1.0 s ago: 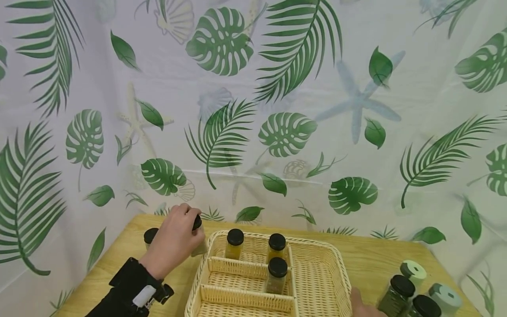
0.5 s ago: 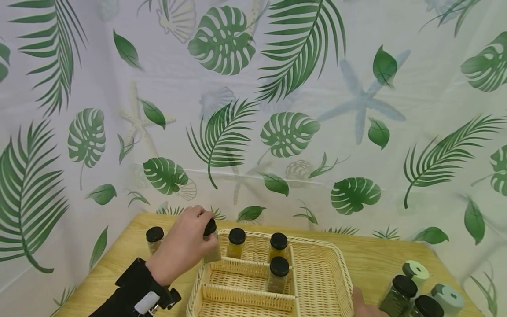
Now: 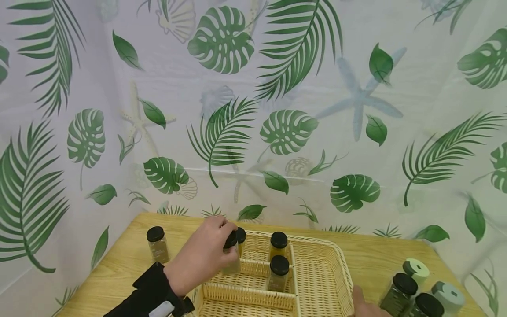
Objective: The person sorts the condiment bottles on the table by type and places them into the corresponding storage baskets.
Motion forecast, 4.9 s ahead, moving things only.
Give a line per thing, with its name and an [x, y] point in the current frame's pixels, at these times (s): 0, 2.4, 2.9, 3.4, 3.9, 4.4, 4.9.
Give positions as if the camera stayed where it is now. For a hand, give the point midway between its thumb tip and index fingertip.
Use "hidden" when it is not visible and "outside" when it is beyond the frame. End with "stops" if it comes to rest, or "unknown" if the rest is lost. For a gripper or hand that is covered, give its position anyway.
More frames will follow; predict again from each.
black-lidded jar of pale spice: [231, 255] [253, 272] stops
left hand: [244, 233] [264, 258] [262, 249] [232, 235] [200, 226] [187, 230] [180, 229]

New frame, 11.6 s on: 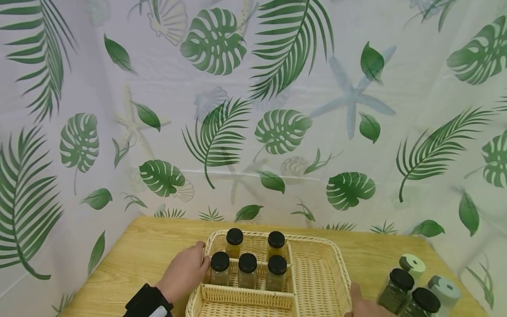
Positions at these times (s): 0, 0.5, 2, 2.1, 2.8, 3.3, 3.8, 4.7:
black-lidded jar of green herbs: [395, 290] [395, 290] [395, 290] [395, 290] [395, 290] [386, 286] [385, 285] [367, 264]
right hand: [342, 295] [348, 293] [349, 275] [354, 271] [385, 264] [386, 268] [385, 267] [369, 249]

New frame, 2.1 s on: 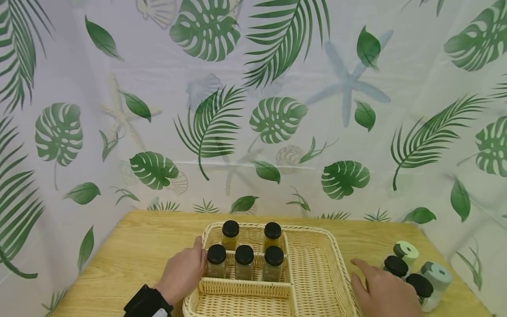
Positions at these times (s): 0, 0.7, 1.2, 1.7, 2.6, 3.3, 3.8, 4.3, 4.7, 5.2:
black-lidded jar of green herbs: [394, 269] [394, 269] [383, 274] [383, 274] [368, 257] [328, 263] [284, 273] [251, 289] [229, 296] [215, 298]
right hand: [349, 260] [380, 252] [381, 255] [379, 255] [365, 238] [324, 247] [283, 256] [252, 269] [233, 275] [222, 276]

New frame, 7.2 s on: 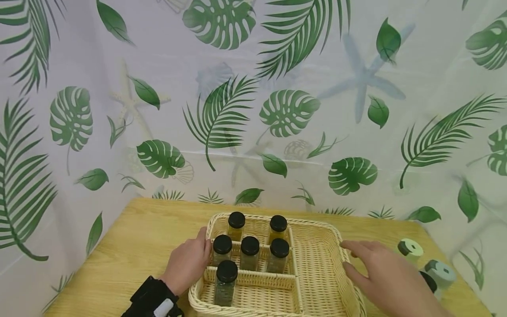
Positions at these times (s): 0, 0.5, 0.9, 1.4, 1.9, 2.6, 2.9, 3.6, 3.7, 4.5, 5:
black-lidded jar of green herbs: [426, 283] [426, 283] [426, 283] [413, 286] [403, 289] [385, 276] [376, 272] [340, 274] [335, 274] [301, 281] [285, 287]
right hand: [339, 250] [377, 261] [393, 272] unknown

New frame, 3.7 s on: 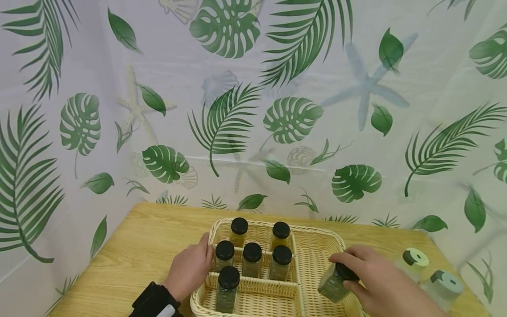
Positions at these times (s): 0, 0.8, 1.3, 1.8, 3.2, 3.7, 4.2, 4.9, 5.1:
black-lidded jar of green herbs: [337, 282] [303, 288] [286, 294] [277, 302] [275, 301] [275, 301] [274, 300] [272, 296] [272, 296]
right hand: [336, 265] [303, 275] [288, 281] [279, 287] [275, 284] [277, 281] [279, 283] [279, 277] [281, 278]

